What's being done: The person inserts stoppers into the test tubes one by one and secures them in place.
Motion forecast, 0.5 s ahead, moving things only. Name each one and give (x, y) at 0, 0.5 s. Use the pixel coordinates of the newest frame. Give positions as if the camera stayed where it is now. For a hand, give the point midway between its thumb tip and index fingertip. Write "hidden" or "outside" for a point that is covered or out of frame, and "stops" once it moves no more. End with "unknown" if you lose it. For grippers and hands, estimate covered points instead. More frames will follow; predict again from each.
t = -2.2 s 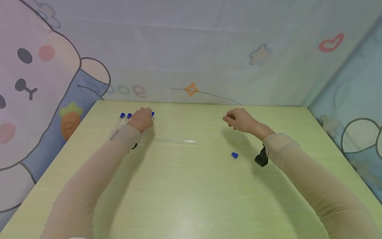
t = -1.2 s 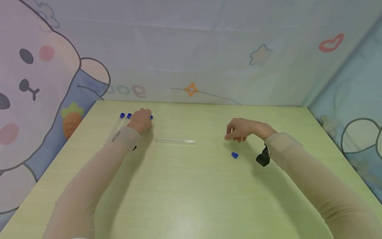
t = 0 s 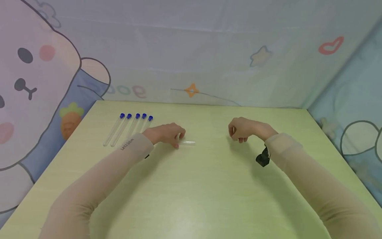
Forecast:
right hand: (229, 138) (227, 121)

